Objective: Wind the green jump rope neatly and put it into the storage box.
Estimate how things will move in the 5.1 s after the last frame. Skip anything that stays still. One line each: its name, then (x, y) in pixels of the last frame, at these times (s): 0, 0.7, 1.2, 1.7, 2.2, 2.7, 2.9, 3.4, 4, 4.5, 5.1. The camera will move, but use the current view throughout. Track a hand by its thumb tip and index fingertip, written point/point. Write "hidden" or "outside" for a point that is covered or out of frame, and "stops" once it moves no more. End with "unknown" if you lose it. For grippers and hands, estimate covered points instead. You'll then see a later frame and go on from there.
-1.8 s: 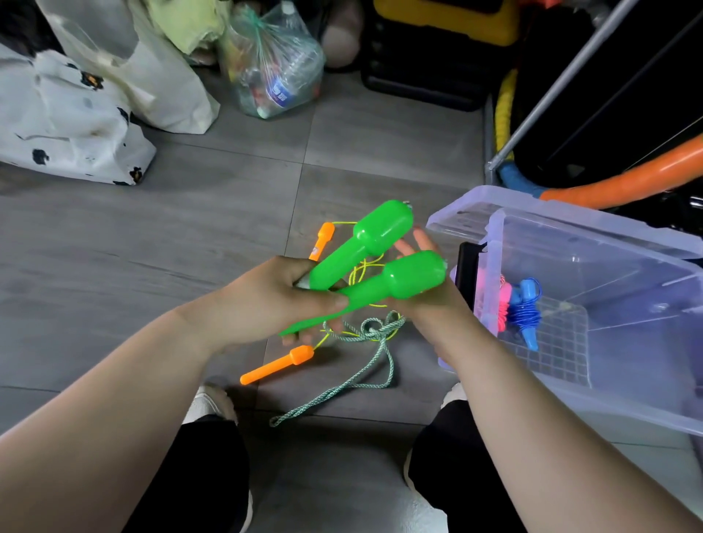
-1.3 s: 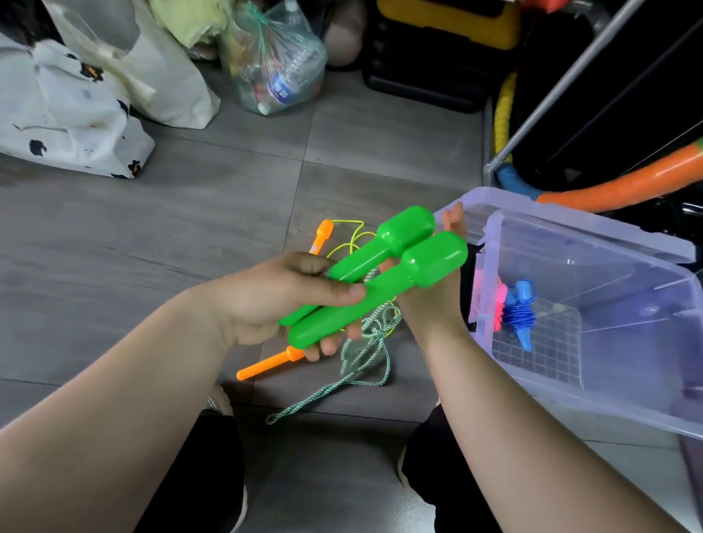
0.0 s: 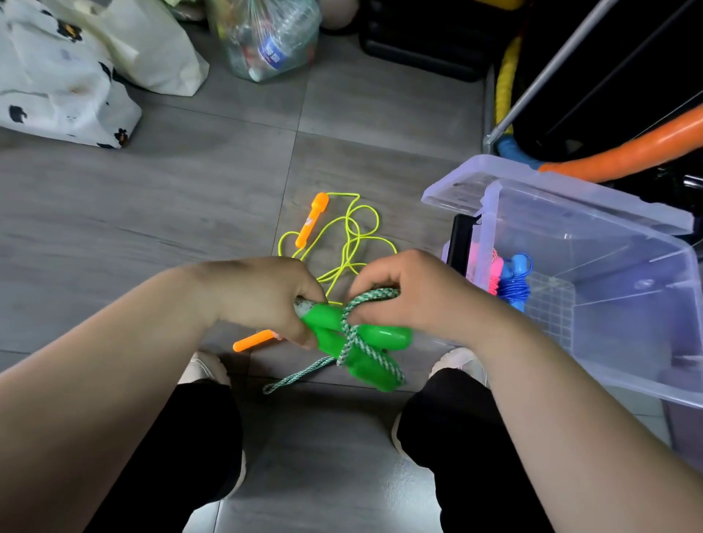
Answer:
green jump rope: (351, 335) (357, 221) (335, 275) (364, 307) (280, 169) (320, 289) (338, 348) (321, 184) (288, 256) (349, 329) (346, 322)
left hand: (322, 356)/(320, 341) (340, 261)/(324, 235) (306, 273)/(311, 254) (313, 344)/(336, 291) (270, 185)/(257, 181) (296, 275)/(306, 254) (316, 353)/(324, 327) (315, 204)/(311, 198) (263, 255)/(263, 237) (324, 325)/(344, 297) (329, 322)/(324, 291)
right hand: (337, 318)/(350, 314) (356, 259)/(351, 284) (347, 272)/(339, 262) (379, 253)/(378, 264) (330, 302)/(329, 299) (353, 271)/(345, 260) (364, 262)/(364, 257) (346, 275)/(346, 293) (360, 286)/(334, 276) (372, 242)/(360, 237) (359, 246)/(367, 248)

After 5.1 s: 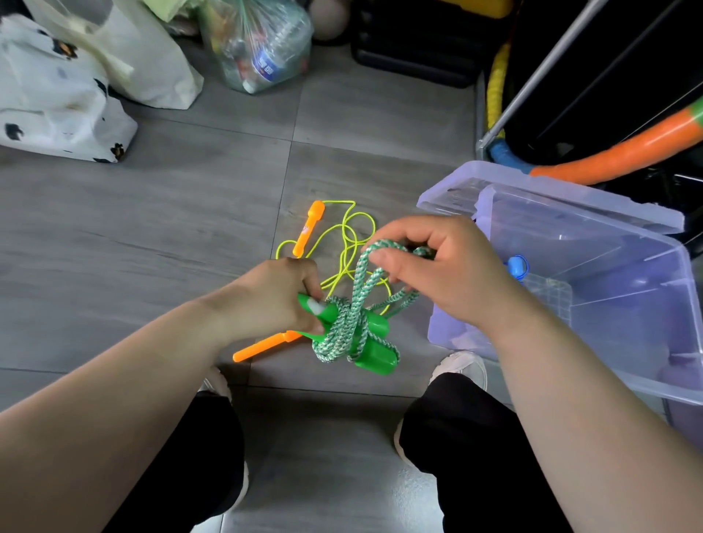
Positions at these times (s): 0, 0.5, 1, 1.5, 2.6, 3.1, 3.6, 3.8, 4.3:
green jump rope: (343, 332) (375, 273) (303, 183) (271, 165) (332, 191) (268, 139) (349, 205) (374, 243) (307, 175)
left hand: (327, 331)/(321, 301) (343, 303)/(331, 264) (279, 200)/(273, 187) (254, 184)/(259, 168) (304, 213)/(316, 187) (248, 157)/(254, 149) (315, 231)/(342, 208) (337, 291)/(364, 242) (285, 191)/(285, 181)
right hand: (353, 257)/(361, 259) (401, 262)/(398, 275) (359, 290)/(344, 273) (357, 266)/(358, 280) (398, 255)/(375, 256) (394, 255)/(365, 250) (353, 281)/(361, 235) (348, 262)/(355, 254) (327, 261)/(327, 271)

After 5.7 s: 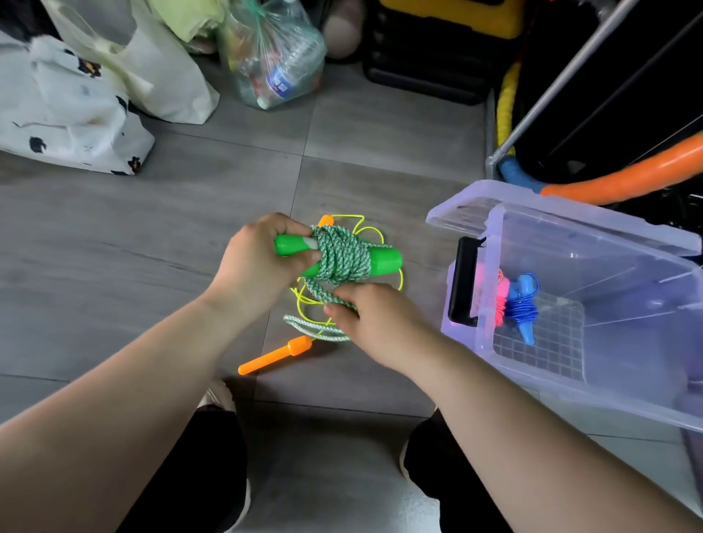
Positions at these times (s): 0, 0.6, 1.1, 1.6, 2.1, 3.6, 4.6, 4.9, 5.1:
green jump rope: (341, 256) (357, 336) (341, 214) (321, 265) (360, 317) (377, 266) (368, 253) (352, 237) (358, 230)
left hand: (320, 249)/(315, 230) (350, 344)/(356, 302) (305, 212)/(308, 204) (305, 254)/(305, 236) (337, 324)/(350, 285) (392, 295)/(366, 241) (376, 261)/(383, 252) (357, 248)/(361, 216) (365, 250)/(364, 215)
right hand: (319, 295)/(329, 309) (373, 277)/(378, 279) (348, 267)/(362, 301) (357, 282)/(349, 277) (374, 277)/(376, 268) (395, 219)/(435, 190) (389, 213)/(403, 198) (386, 224)/(413, 228) (396, 222)/(417, 225)

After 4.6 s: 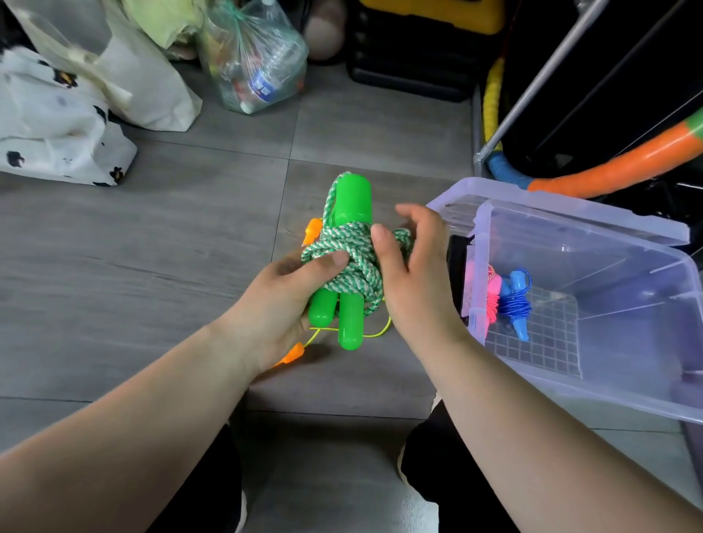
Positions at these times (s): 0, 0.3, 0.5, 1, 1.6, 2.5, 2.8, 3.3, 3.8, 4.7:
green jump rope: (347, 259) (329, 244) (334, 237) (330, 241) (331, 253) (346, 255) (348, 253) (333, 246) (343, 248) (330, 228)
left hand: (355, 267)/(362, 257) (335, 255)/(339, 221) (341, 257)/(341, 220) (340, 261)/(341, 229) (340, 263)/(345, 246) (359, 280)/(347, 230) (347, 273)/(344, 227) (339, 251)/(328, 229) (353, 265)/(339, 218) (351, 250)/(317, 205)
right hand: (366, 217)/(382, 201) (365, 229)/(390, 232) (372, 227)/(392, 230) (359, 249)/(360, 228) (342, 273)/(330, 254) (358, 267)/(371, 257) (364, 258)/(382, 254) (352, 261)/(346, 255) (359, 266)/(364, 252) (353, 244)/(365, 244)

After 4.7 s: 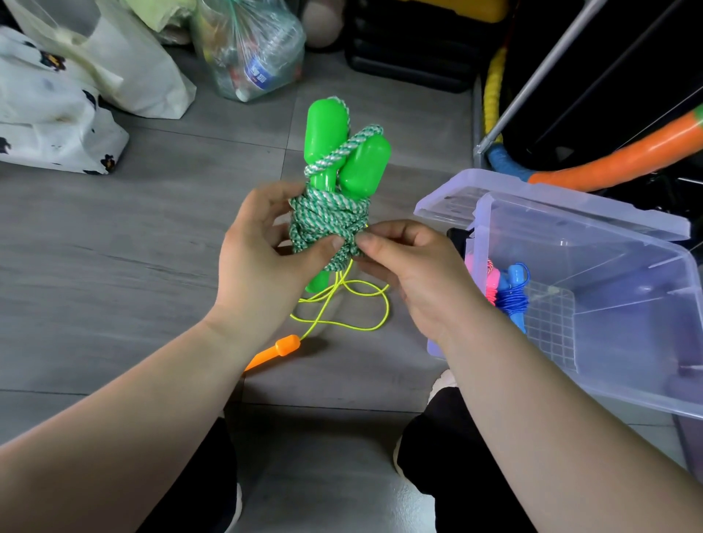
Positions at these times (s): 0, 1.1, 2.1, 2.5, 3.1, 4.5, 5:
green jump rope: (327, 218) (327, 231) (326, 228) (331, 246) (338, 242) (378, 244) (375, 229)
left hand: (349, 241)/(314, 193) (359, 229)/(314, 216) (340, 241)/(308, 205) (367, 265)/(342, 225) (349, 258)/(348, 219) (398, 273)/(386, 280) (366, 256)/(374, 279)
right hand: (351, 235)/(364, 234) (356, 238)/(362, 243) (346, 250)/(346, 255) (355, 251)/(348, 252) (368, 230)/(379, 249) (389, 220)/(373, 226) (409, 232)/(406, 239)

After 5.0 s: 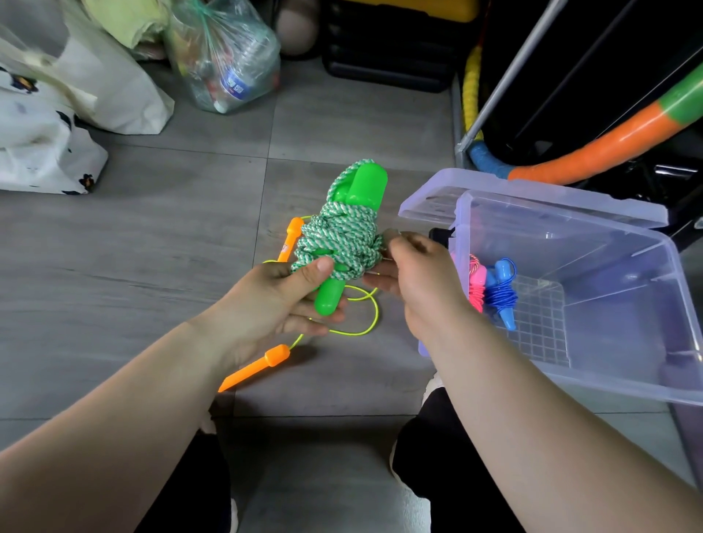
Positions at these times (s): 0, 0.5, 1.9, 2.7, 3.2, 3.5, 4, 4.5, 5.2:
green jump rope: (343, 236) (346, 246) (334, 246) (322, 233) (318, 218) (317, 226) (343, 226) (379, 220) (561, 277)
left hand: (330, 265)/(345, 287) (334, 269)/(347, 291) (324, 277)/(328, 248) (316, 270)/(319, 237) (291, 249)/(295, 209) (289, 252)/(296, 214) (325, 255)/(319, 215) (367, 268)/(353, 230) (438, 296)/(422, 273)
right hand: (380, 236)/(376, 244) (392, 219)/(389, 225) (364, 267)/(363, 269) (375, 251)/(370, 256) (406, 219)/(396, 225) (373, 222)/(371, 227) (392, 205)/(390, 216) (348, 230)/(365, 213) (539, 285)/(544, 281)

